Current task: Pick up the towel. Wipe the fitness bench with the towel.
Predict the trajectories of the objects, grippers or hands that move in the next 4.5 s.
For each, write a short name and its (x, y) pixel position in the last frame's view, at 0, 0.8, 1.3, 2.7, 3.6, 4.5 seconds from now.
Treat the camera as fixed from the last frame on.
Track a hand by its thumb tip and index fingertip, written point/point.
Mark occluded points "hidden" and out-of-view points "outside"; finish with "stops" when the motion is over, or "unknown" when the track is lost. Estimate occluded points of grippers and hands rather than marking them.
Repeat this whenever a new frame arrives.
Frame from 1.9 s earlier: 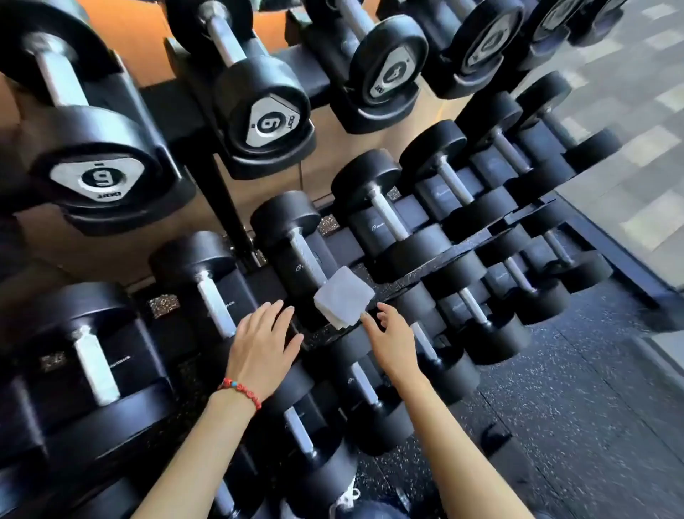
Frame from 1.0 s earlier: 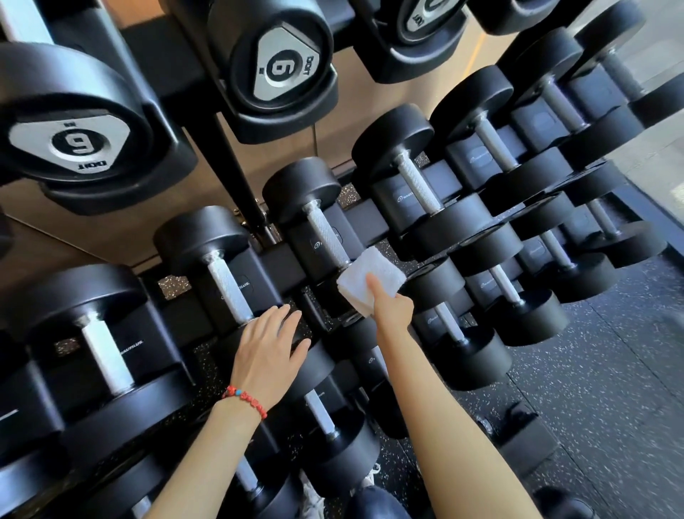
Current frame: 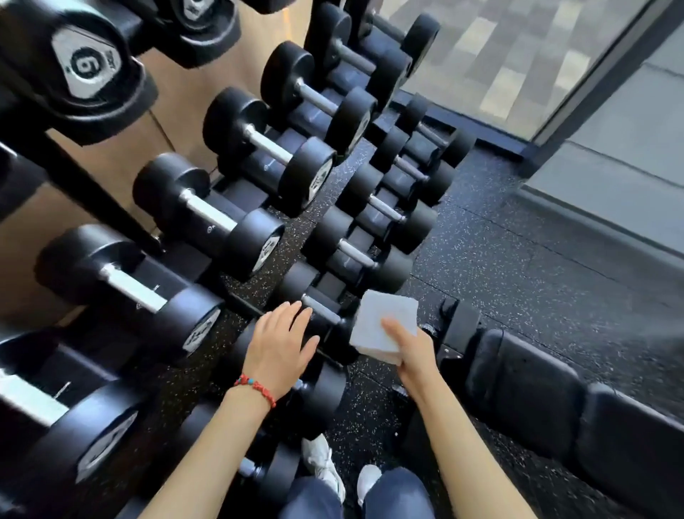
folded white towel: (384, 325) (669, 495) (574, 426) (517, 385) (535, 372) (559, 428)
left hand: (314, 337)/(302, 323) (571, 451)/(552, 417) (522, 393)/(509, 375) (489, 369)/(490, 352) (493, 371)/(491, 352) (495, 380)/(496, 362)
right hand: (381, 323)/(383, 318) (658, 481)/outside (566, 422)/(586, 413) (504, 382)/(517, 375) (522, 371)/(533, 360) (544, 422)/(560, 416)

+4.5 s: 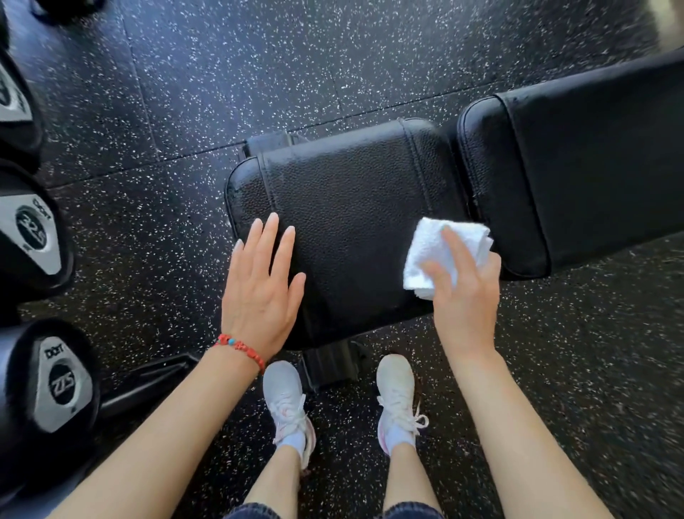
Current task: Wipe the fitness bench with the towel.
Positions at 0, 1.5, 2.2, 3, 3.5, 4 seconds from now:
folded white towel: (445, 257) (464, 230) (534, 230) (561, 214) (551, 116) (599, 156)
left hand: (298, 268)/(285, 228) (391, 237)/(369, 202) (453, 245)/(426, 211) (474, 201)/(447, 173) (493, 193)/(472, 159) (533, 183)/(509, 152)
right hand: (421, 261)/(440, 228) (446, 239)/(452, 202) (510, 233)/(524, 199) (546, 222)/(549, 190) (536, 122)/(548, 85) (581, 158)/(595, 127)

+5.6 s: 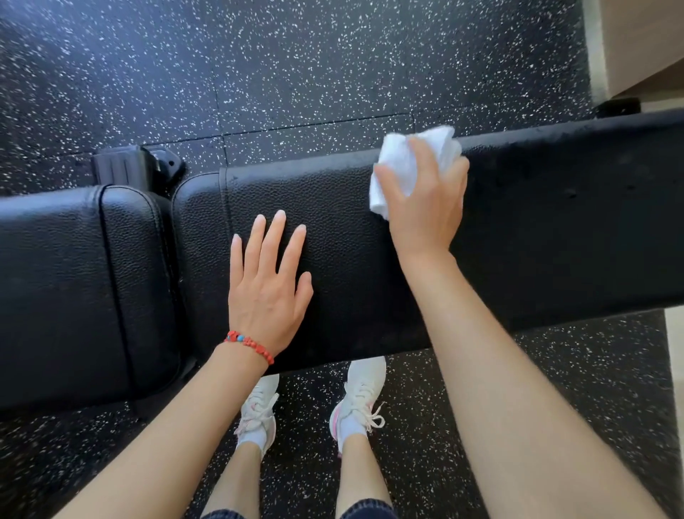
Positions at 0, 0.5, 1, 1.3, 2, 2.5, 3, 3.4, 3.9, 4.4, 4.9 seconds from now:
folded white towel: (413, 171) (461, 182) (440, 222) (461, 259) (464, 309) (552, 286) (544, 244) (536, 190) (591, 201) (639, 289) (646, 180)
left hand: (303, 267)/(295, 226) (335, 240)/(325, 199) (344, 244)/(333, 204) (362, 274)/(354, 234) (380, 303)/(372, 260) (434, 277)/(418, 237) (474, 244)/(456, 206) (472, 243)/(452, 206) (513, 231)/(493, 195) (536, 227)/(520, 189) (557, 217)/(543, 180)
right hand: (378, 170)/(408, 143) (430, 183)/(454, 154) (418, 225)/(435, 199) (428, 257)/(452, 233) (434, 306)/(459, 283) (516, 283)/(542, 258) (514, 242)/(534, 218) (512, 195)/(526, 169) (567, 200)/(582, 175) (607, 285)/(623, 259) (618, 180)/(636, 156)

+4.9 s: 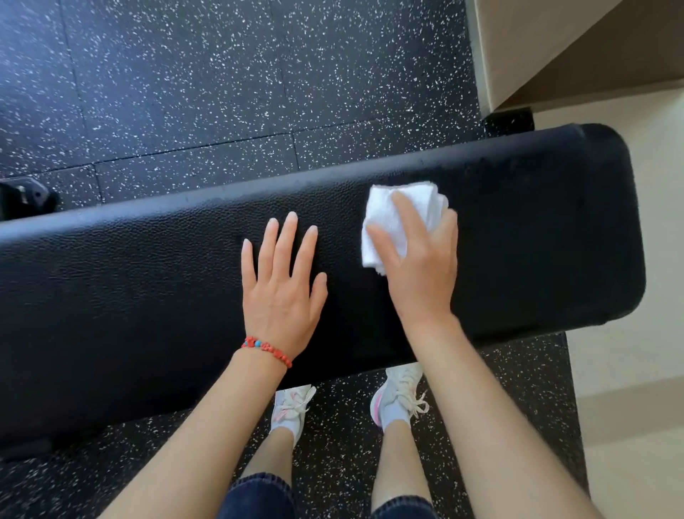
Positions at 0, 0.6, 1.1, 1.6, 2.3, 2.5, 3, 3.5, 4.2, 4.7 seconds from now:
folded white towel: (402, 226) (455, 191) (496, 207) (539, 279) (545, 146) (549, 152) (620, 212) (616, 299) (566, 276) (595, 418)
left hand: (316, 267)/(305, 227) (374, 253)/(361, 214) (412, 246)/(401, 205) (464, 236)/(454, 194) (461, 237)/(453, 195) (461, 237)/(452, 196) (501, 238)/(497, 197) (491, 283)/(496, 244) (477, 294)/(480, 251) (505, 362)/(499, 310)
right hand: (372, 227)/(394, 200) (425, 189)/(445, 162) (466, 205)/(486, 181) (513, 273)/(526, 252) (523, 139)/(543, 117) (525, 152)/(542, 122) (594, 207)/(614, 185) (593, 283)/(622, 272) (541, 265)/(569, 247) (577, 394)/(609, 382)

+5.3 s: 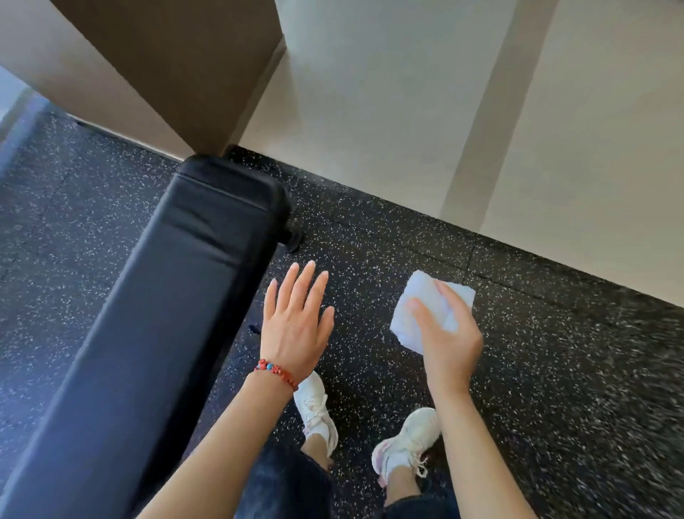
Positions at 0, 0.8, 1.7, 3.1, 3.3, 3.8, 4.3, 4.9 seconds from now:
folded white towel: (431, 310) outside outside outside outside outside outside outside
left hand: (329, 307)/(320, 280) outside outside outside outside outside outside outside
right hand: (411, 301)/(432, 280) outside outside outside outside outside outside outside

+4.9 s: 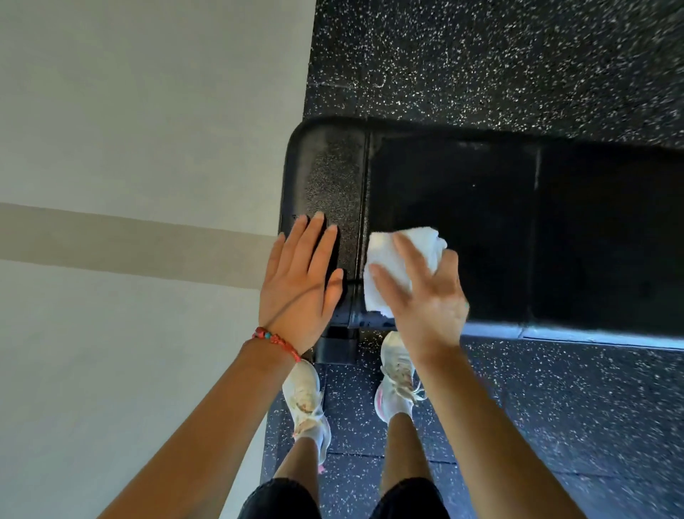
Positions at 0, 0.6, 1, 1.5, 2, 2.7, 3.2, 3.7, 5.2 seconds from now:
folded white towel: (403, 269) (501, 156) (413, 151) (485, 199) (515, 265) (499, 315) (531, 195) (569, 304) (619, 285)
left hand: (335, 264)/(327, 227) (356, 241)/(344, 206) (357, 242)/(344, 208) (356, 246)/(346, 211) (348, 270)/(342, 233) (356, 298)/(350, 260) (426, 281)/(417, 242) (498, 264)/(482, 227) (544, 258)/(523, 222)
right hand: (372, 266)/(395, 245) (475, 149)/(508, 126) (387, 147)/(403, 121) (459, 190)/(486, 172) (490, 251)/(522, 235) (482, 305)/(487, 286) (507, 185)/(532, 162) (560, 285)/(546, 274) (605, 276)/(606, 259)

